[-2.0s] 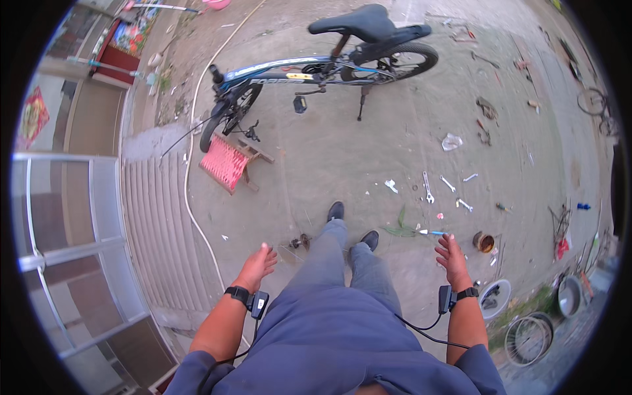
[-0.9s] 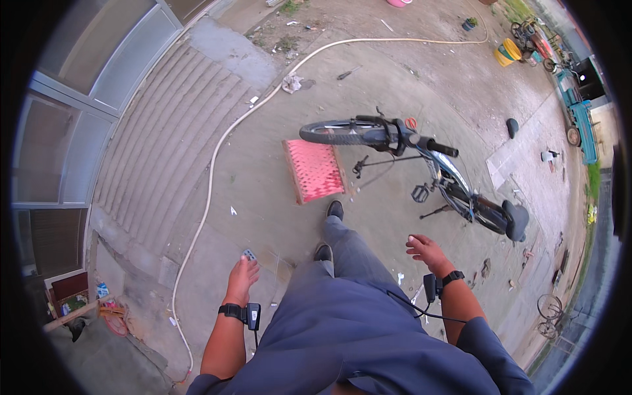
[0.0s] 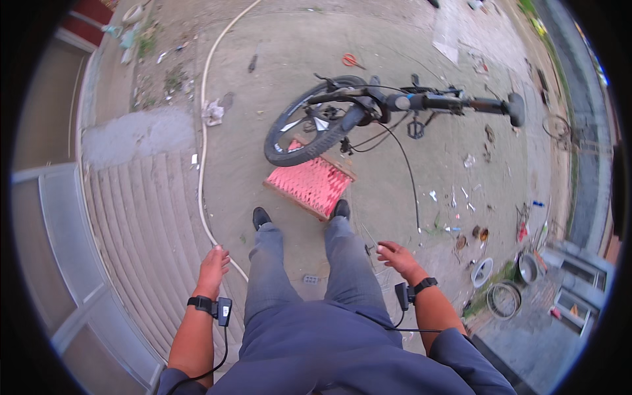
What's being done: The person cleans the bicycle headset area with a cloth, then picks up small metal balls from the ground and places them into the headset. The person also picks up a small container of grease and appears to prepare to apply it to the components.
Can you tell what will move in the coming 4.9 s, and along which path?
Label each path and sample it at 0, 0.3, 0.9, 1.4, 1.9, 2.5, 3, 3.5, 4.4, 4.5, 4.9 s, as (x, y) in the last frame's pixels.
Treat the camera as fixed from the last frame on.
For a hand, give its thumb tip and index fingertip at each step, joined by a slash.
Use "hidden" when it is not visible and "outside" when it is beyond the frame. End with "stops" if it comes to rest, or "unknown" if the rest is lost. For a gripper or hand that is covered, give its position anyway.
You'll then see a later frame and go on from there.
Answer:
wooden folding stool with red woven seat: (310, 184) (310, 184) (310, 184) (303, 191) (300, 199) (291, 224) (288, 228) (298, 219) (317, 200) stops
bicycle front wheel and fork: (318, 120) (318, 120) (318, 120) (318, 120) (318, 120) (327, 122) (322, 117) (318, 109) (332, 89) stops
left hand: (218, 246)/(222, 246) (240, 233)/(239, 233) (238, 175)/(236, 179) (236, 167)/(236, 171) (266, 160)/(272, 173) (276, 160)/(285, 167) (261, 135)/(265, 141) (255, 109)/(256, 116) (261, 65)/(263, 73) (263, 60)/(264, 68) (290, 42)/(288, 43)
right hand: (380, 246)/(380, 244) (354, 244)/(355, 240) (330, 203)/(345, 193) (325, 175)/(334, 166) (319, 201)/(327, 198) (303, 231)/(311, 234) (305, 242)/(310, 234) (314, 233)/(319, 224) (463, 111)/(478, 100) (465, 108)/(476, 96) (467, 120)/(471, 108)

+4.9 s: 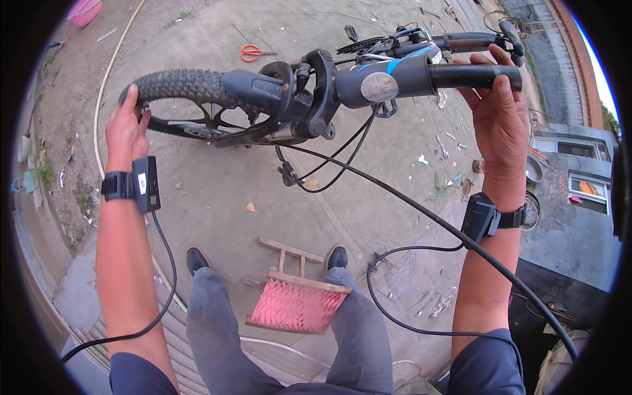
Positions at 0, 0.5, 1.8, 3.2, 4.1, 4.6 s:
wooden folding stool with red woven seat: (297, 298) (297, 298) (268, 293) (268, 301) stops
bicycle front wheel and fork: (225, 104) (239, 96) (257, 101) stops
left hand: (133, 87)/(136, 89) (170, 39)/(167, 47) (205, 248)/(202, 242) (247, 285)/(250, 270) (238, 277)/(239, 264) (237, 276)/(238, 262)
right hand: (504, 75)/(488, 45) (516, 84)/(494, 51) (280, 282)/(290, 262) (270, 281)/(280, 262) (282, 276)/(292, 261) (282, 277)/(293, 261)

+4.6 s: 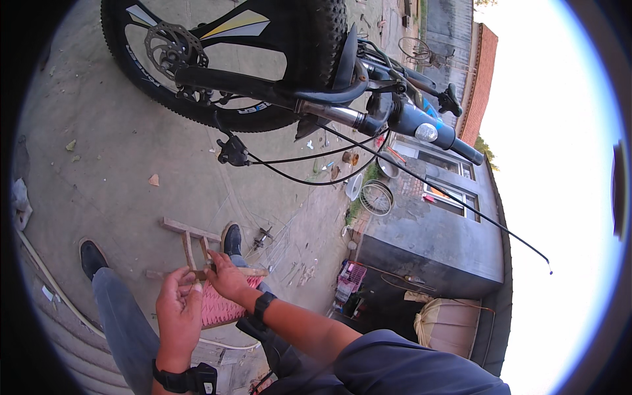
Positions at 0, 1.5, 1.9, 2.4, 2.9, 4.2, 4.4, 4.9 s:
wooden folding stool with red woven seat: (219, 301) (217, 307) (206, 303) (205, 296) (212, 291) (231, 302) (254, 298) (285, 279)
grease-stained white cloth: hidden hidden hidden hidden hidden (148, 306) (201, 302) (286, 269)
left hand: (196, 289)/(187, 269) (177, 279)/(166, 262) (67, 269)/(63, 263) unknown
right hand: (207, 270)/(211, 250) (200, 294)/(193, 261) (188, 281)/(182, 256) (200, 265)/(193, 241) (226, 265)/(226, 249) (235, 294)/(231, 271) (259, 291)/(251, 268) (292, 266)/(282, 244)

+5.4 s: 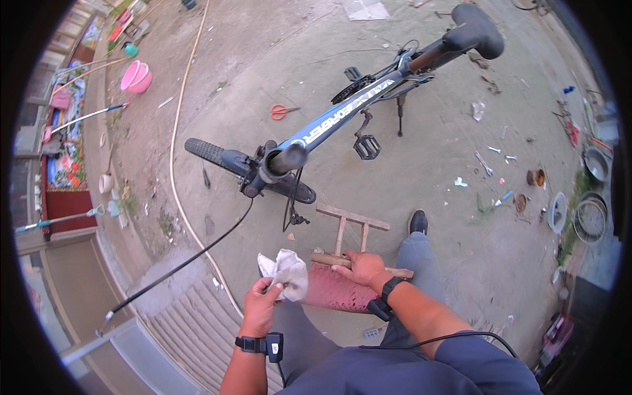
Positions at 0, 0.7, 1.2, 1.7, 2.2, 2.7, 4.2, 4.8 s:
wooden folding stool with red woven seat: (341, 281) (363, 295) (357, 275) (352, 248) stops
grease-stained white cloth: (286, 274) (318, 250) (330, 224) (351, 203) (354, 230) (347, 207) stops
small clump of greasy bearing balls: hidden hidden hidden hidden (348, 217) (348, 217) (337, 218) (334, 214)
left hand: (280, 284)/(279, 279) (312, 261)/(310, 256) (324, 234)/(323, 230) (347, 208)/(346, 207) (341, 236)/(335, 232) (340, 230)/(339, 225) (338, 224)/(335, 220) (335, 222)/(331, 213)
right hand: (333, 270)/(345, 258) (345, 287)/(353, 277) (343, 252)/(342, 242) (366, 196)/(343, 192) (365, 209)/(344, 213) (359, 186)/(337, 188) stops

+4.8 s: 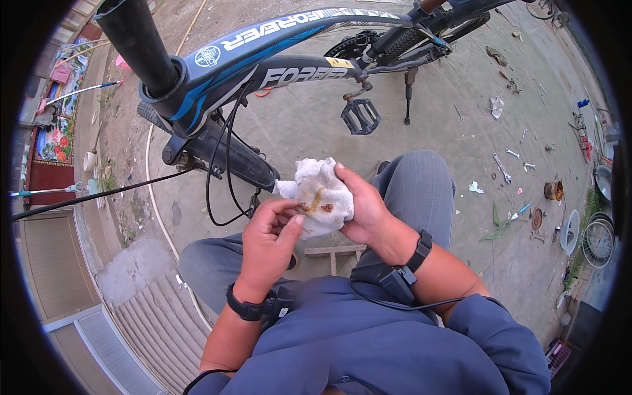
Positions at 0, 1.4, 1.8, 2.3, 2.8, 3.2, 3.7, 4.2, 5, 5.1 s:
small clump of greasy bearing balls: (303, 207) (306, 207) (295, 199) (303, 205) (300, 210) (306, 209) (297, 205) (150, 117) (151, 87) (153, 85)
left hand: (299, 218)/(296, 203) (303, 219)/(302, 202) (298, 219)/(289, 197) (300, 221)/(297, 207) (300, 220)/(294, 212) (305, 218)/(303, 204) (294, 212)/(293, 201) (153, 129)/(146, 116) (150, 100)/(148, 87) (152, 98)/(152, 87)

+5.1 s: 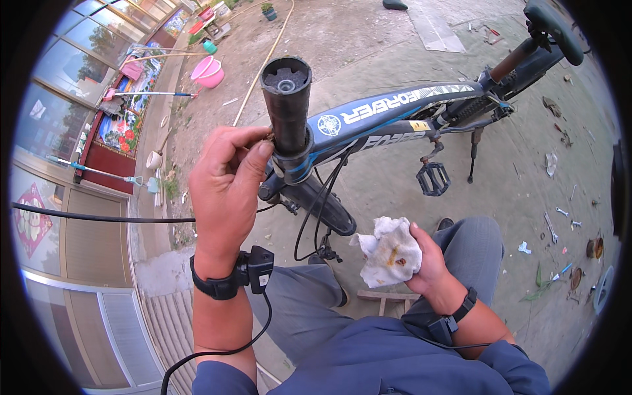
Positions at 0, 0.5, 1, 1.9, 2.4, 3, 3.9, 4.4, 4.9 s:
grease-stained white cloth: (389, 252) (390, 252) (392, 252) (393, 251) (395, 249) (395, 247) (397, 232) (413, 241) (415, 239)
small clump of greasy bearing balls: (271, 135) (272, 128) (275, 131) (280, 136) (278, 136) (284, 139) hidden hidden hidden
left hand: (267, 145)/(267, 134) (268, 134)/(267, 131) (272, 125)/(269, 108) (244, 140)/(263, 124) (247, 141)/(273, 125) (243, 151)/(254, 139) (226, 191)/(214, 156) (395, 285)/(400, 269) (405, 285)/(417, 271)
right hand: (411, 223)/(382, 225) (411, 224)/(384, 224) (412, 224)/(385, 225) (414, 224)/(387, 224) (415, 223)/(388, 223) (413, 222)/(388, 223) (426, 204)/(388, 201) (444, 223)/(411, 210) (445, 225)/(413, 211)

